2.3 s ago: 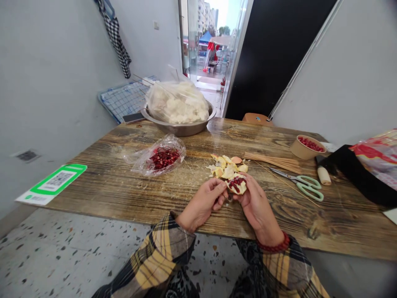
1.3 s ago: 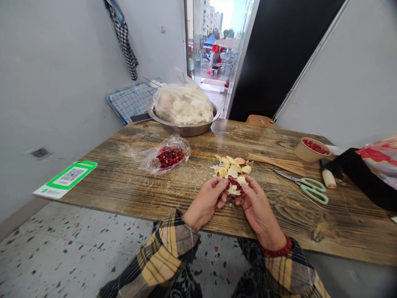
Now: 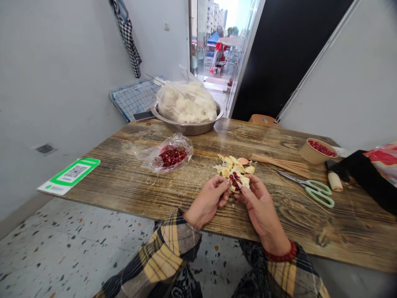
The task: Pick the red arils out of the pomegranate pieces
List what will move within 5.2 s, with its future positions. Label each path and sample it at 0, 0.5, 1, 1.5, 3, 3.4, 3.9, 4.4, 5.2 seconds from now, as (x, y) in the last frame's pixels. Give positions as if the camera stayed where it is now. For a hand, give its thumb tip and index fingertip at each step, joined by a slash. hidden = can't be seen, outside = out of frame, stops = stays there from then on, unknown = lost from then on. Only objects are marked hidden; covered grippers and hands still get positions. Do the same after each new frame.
small cluster of red arils: hidden (222, 191) (202, 172) hidden hidden hidden hidden hidden hidden
left hand: (234, 181)/(229, 185) (229, 178)/(228, 183) (208, 162)/(209, 167) (182, 143)/(184, 148) (237, 177)/(236, 185) (235, 181)/(232, 185) (233, 184)/(233, 185) (225, 182)/(230, 185) (238, 180)/(232, 188)
right hand: (242, 187)/(245, 177) (245, 185)/(245, 177) (247, 184)/(245, 178) (249, 185)/(247, 179) (252, 178)/(243, 171) (247, 177)/(243, 174) (245, 178)/(242, 180) (244, 179)/(241, 180) (249, 180)/(243, 175)

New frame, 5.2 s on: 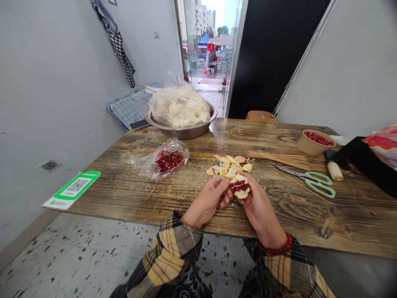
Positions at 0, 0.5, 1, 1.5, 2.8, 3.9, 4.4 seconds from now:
pomegranate piece: (240, 186) (241, 187) (240, 186) (239, 186) (236, 182) stops
right hand: (245, 179)/(239, 174) (244, 179)/(238, 175) (244, 179)/(240, 175) (244, 179)/(239, 175) (244, 180)/(246, 175) (237, 183)/(243, 179) (236, 184)/(243, 179)

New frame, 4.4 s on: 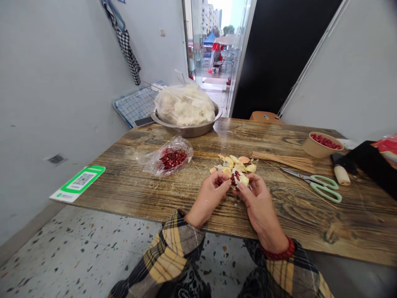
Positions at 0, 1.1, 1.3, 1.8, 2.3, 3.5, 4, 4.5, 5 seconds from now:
right hand: (240, 184)/(247, 179) (242, 181)/(239, 175) (243, 181)/(245, 173) (239, 183)/(243, 173) (236, 185)/(241, 173) (240, 183)/(242, 170) (240, 187)/(240, 171) (240, 190)/(239, 171) (239, 188)/(235, 172)

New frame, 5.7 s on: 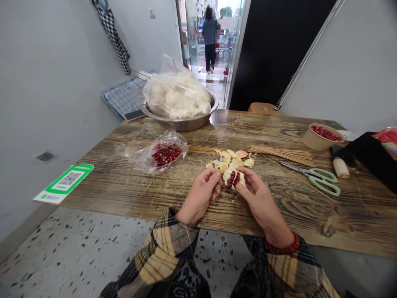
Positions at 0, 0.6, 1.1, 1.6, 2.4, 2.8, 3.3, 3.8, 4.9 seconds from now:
pomegranate piece: (233, 178) (238, 182) (235, 185) (235, 182) (238, 184) (238, 182) (239, 181) (238, 177) (254, 178)
left hand: (223, 172)/(221, 177) (231, 179)/(228, 183) (232, 178)/(232, 185) (228, 177)/(231, 184) (230, 177)/(232, 182) (231, 176)/(231, 180) (231, 176)/(232, 180) (231, 175)/(232, 180) (231, 203)/(228, 206)
right hand: (236, 184)/(237, 170) (242, 179)/(235, 173) (241, 178)/(234, 175) (241, 175)/(234, 177) (248, 177)/(237, 174) unknown

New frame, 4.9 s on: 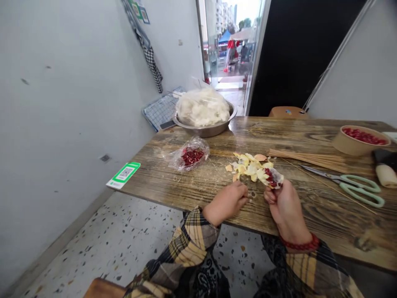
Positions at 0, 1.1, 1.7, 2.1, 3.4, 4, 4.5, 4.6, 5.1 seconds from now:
pomegranate piece: (271, 177) (266, 175) (259, 172) (251, 174) (244, 169) (244, 169) (249, 168) stops
left hand: (248, 199)/(245, 201) (213, 145)/(212, 143) (264, 185)/(258, 163) (258, 186)/(250, 167) (249, 176)/(243, 167) (247, 176)/(244, 165) (240, 171)/(245, 169) (238, 169)/(245, 169) (242, 172)/(246, 173)
right hand: (275, 178)/(272, 183) (273, 173)/(264, 176) (271, 172)/(262, 166) (258, 177)/(252, 167) (252, 172)/(248, 172) (250, 172)/(248, 165) (249, 175)/(255, 163) (245, 178)/(254, 165) (249, 176)/(255, 168)

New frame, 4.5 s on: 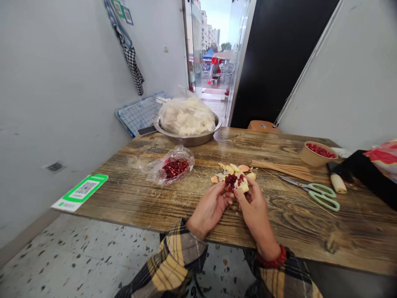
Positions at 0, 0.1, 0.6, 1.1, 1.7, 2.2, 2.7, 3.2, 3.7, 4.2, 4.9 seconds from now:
pomegranate piece: (236, 182) (235, 184) (237, 184) (235, 184) (235, 184) (236, 186) (234, 187) (235, 186) (235, 185) (236, 185) (232, 189)
left hand: (227, 185)/(232, 183) (226, 183)/(232, 183) (231, 187)/(233, 187) (233, 190)/(235, 186) (237, 195)/(235, 185) (225, 180)/(222, 185) (226, 182)/(222, 188) (222, 181)/(221, 186) (230, 187)/(225, 189) (221, 180)/(221, 187) (223, 180)/(221, 191)

